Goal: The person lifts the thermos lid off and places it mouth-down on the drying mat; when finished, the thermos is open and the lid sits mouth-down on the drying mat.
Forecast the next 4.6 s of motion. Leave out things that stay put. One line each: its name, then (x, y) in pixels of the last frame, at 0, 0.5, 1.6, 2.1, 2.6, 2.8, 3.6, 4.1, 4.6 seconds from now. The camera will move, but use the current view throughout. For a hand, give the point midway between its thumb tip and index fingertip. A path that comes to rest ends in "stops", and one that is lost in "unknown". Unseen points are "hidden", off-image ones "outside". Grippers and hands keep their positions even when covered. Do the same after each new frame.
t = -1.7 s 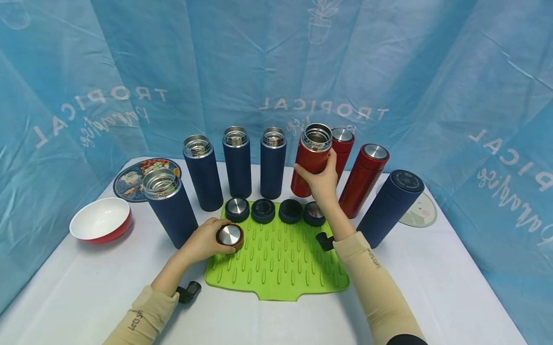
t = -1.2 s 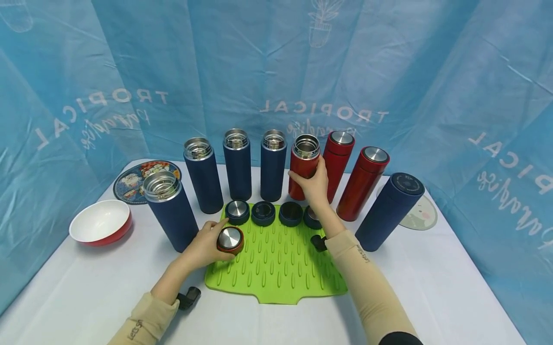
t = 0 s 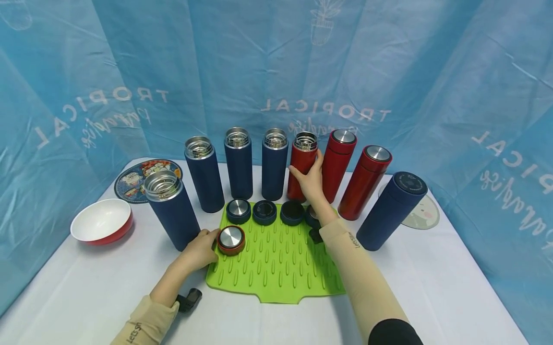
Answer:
red thermos body: (334, 170) (334, 170) (334, 170) (334, 170) (335, 169) (334, 168) (334, 168) (327, 173) (312, 190)
red lid with steel top: (343, 140) (343, 140) (343, 140) (343, 140) (343, 141) (343, 140) (341, 137) (324, 134) (283, 163)
right hand: (299, 156) (300, 155) (315, 165) (330, 162) (330, 160) (330, 161) (328, 158) (317, 156) (298, 179)

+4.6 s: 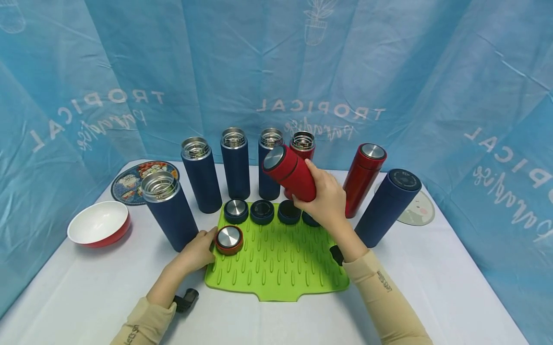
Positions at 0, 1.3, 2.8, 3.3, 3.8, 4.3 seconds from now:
red thermos body: (304, 185) (313, 206) stops
red lid with steel top: (279, 162) (265, 199) (258, 209) (258, 210) (261, 204) (263, 204)
left hand: (209, 242) (264, 187) (253, 195) (253, 204) (260, 205) (261, 203)
right hand: (295, 178) (282, 203) (278, 206) (279, 206) (282, 202) (282, 203)

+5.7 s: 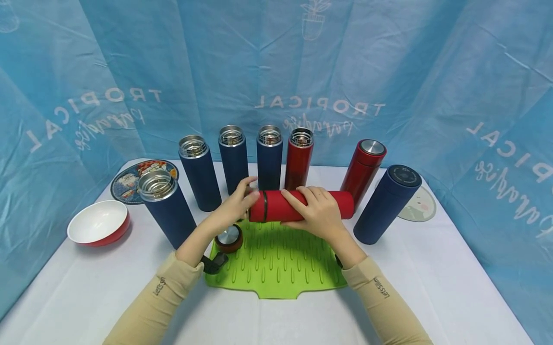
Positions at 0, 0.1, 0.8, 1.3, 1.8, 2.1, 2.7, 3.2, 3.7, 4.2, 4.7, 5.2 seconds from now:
red thermos body: (309, 205) (311, 205) (313, 204) (314, 205) (313, 206) (315, 198) (324, 175) (329, 161) stops
red lid with steel top: (257, 206) (258, 206) (262, 202) (263, 204) (258, 204) (247, 200) (260, 231) (261, 235) stops
left hand: (258, 190) (260, 201) (256, 191) (257, 205) (252, 194) (245, 192) (258, 229) (259, 233) stops
right hand: (277, 206) (278, 205) (281, 203) (283, 204) (283, 204) (291, 195) (313, 170) (323, 151) stops

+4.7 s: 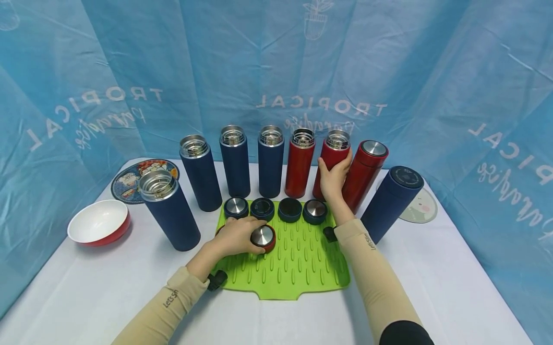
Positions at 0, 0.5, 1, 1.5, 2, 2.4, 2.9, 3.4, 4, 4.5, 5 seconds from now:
red thermos body: (360, 181) (360, 181) (360, 181) (360, 181) (360, 180) (360, 178) (359, 178) (346, 174) (310, 189) (311, 203) (310, 208)
red lid with steel top: (373, 152) (373, 152) (373, 152) (373, 152) (373, 152) (373, 152) (371, 152) (352, 144) (287, 164) (264, 195) (262, 202)
left hand: (261, 236) (261, 236) (262, 236) (256, 224) (233, 212) (228, 212) (229, 219) (233, 214) (241, 201) (257, 194) (258, 199)
right hand: (330, 152) (328, 153) (326, 160) (345, 160) (359, 161) (359, 166) (358, 167) (342, 159) (296, 176) (277, 198) (272, 205)

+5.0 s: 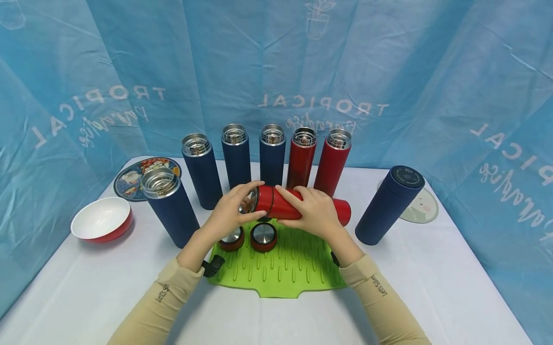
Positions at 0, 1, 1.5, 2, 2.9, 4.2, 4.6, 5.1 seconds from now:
left hand: (259, 197) (259, 202) (258, 205) (256, 196) (258, 200) (259, 201) (255, 210) (253, 201)

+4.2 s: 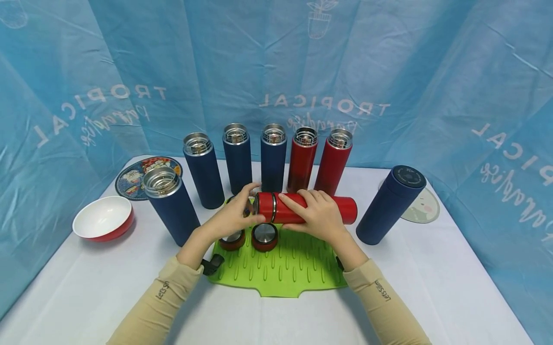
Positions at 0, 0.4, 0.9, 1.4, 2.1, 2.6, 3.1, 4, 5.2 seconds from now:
red thermos body: (314, 209) (314, 210) (313, 210) (316, 193) (354, 170) (360, 170) (362, 172) (363, 174) (361, 177)
red lid with steel top: (264, 207) (264, 208) (261, 206) (263, 206) (291, 231) (293, 235) stops
left hand: (260, 201) (256, 209) (254, 200) (258, 200) (286, 229) (290, 235) stops
right hand: (276, 210) (277, 211) (277, 211) (298, 185) (347, 157) (354, 157) (358, 159) (361, 162) (381, 141)

